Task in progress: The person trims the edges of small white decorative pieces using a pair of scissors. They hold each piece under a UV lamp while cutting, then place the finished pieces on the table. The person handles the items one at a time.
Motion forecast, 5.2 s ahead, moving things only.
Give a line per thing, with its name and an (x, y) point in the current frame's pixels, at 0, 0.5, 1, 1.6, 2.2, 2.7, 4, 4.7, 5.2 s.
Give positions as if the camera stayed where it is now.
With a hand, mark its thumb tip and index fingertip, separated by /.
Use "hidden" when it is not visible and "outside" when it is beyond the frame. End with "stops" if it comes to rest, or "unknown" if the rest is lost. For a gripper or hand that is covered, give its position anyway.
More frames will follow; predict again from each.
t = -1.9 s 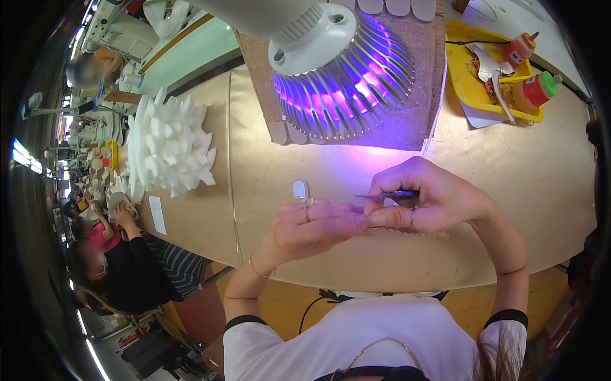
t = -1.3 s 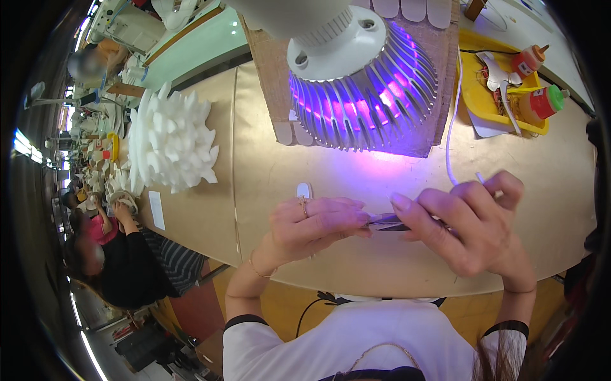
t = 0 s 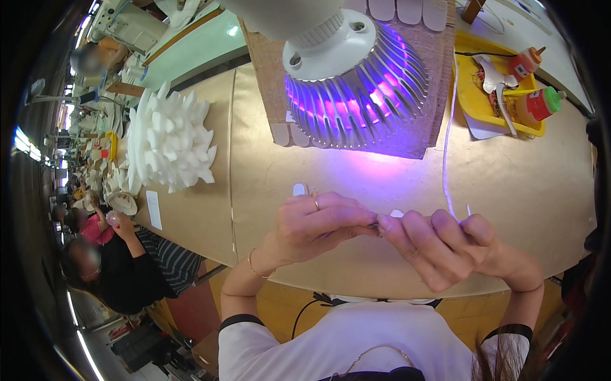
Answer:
small black thread snips: (406, 225) (406, 225) (404, 224) (404, 224) (400, 228) (403, 228) (404, 227) (419, 207) (395, 205)
white decorative piece with braided strap: (371, 226) (374, 231) (367, 225) (370, 230) (363, 231) (363, 228) (361, 223) (367, 195) (365, 171)
left hand: (369, 228)/(372, 215) (371, 234)/(375, 219) (368, 228)/(378, 214) (365, 229)/(373, 219) (366, 235)/(372, 223) (367, 235)/(371, 223) (368, 233)/(368, 221) (366, 204)/(364, 186) (369, 186)/(346, 136)
right hand: (403, 224)/(396, 212) (410, 225)/(400, 216) (402, 219)/(396, 213) (401, 223)/(394, 212) (404, 225)/(393, 219) (402, 225)/(394, 216) (402, 221)/(394, 212) (396, 212)/(389, 190) (389, 191)/(386, 175)

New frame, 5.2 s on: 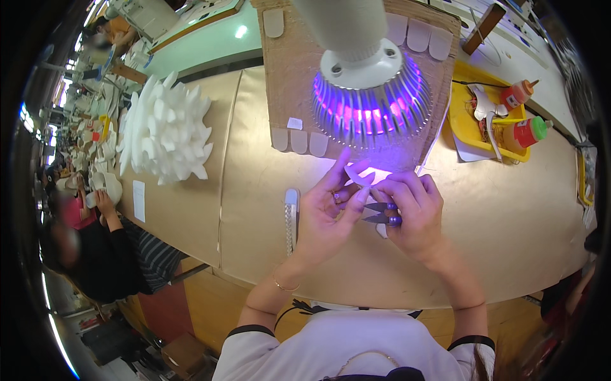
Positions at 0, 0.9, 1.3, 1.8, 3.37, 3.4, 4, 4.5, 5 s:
small black thread snips: (386, 213) (400, 193) (405, 174) (394, 180) (382, 189) (382, 192) (397, 186) (395, 185) (399, 172)
white decorative piece with braided strap: (361, 180) (378, 188) (377, 188) (370, 188) (369, 195) (370, 196) (370, 183) (371, 189) (365, 184)
left hand: (364, 194)/(347, 146) (381, 195)/(372, 148) (371, 172)/(367, 142) (362, 170)/(355, 141) (364, 175)/(355, 154) (364, 176)/(356, 154) (373, 188)/(361, 144) (373, 187)/(372, 154) (370, 177)/(370, 150)
right hand: (381, 201)/(380, 185) (392, 195)/(387, 178) (382, 176)/(388, 151) (394, 185)/(388, 164) (386, 191)/(382, 165) (386, 191)/(381, 165) (391, 187)/(384, 172) (382, 192)/(386, 177) (381, 178)/(380, 161)

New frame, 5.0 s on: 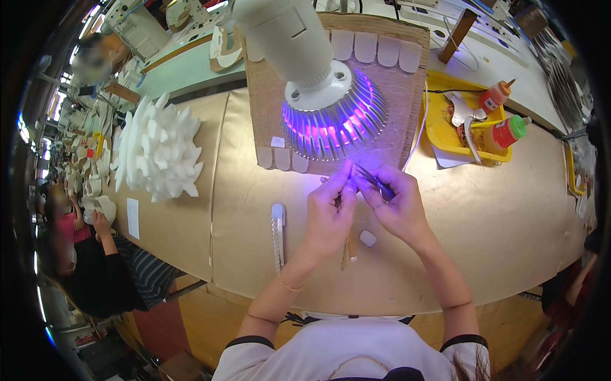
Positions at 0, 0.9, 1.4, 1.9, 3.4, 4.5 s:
small black thread snips: (376, 182) (394, 173) (420, 188) (395, 173) (384, 165) (366, 201)
white decorative piece with braided strap: (345, 195) (374, 188) (375, 189) (377, 187) (379, 187) (351, 187)
left hand: (349, 189)/(349, 163) (360, 183)/(354, 152) (362, 185)/(355, 159) (361, 180)/(355, 159) (358, 178)/(363, 174) (350, 175)/(352, 172)
right hand: (359, 189)/(358, 173) (389, 183)/(396, 157) (385, 189)/(399, 170) (370, 167)/(364, 163) (367, 167)/(362, 169) (368, 193)/(358, 170)

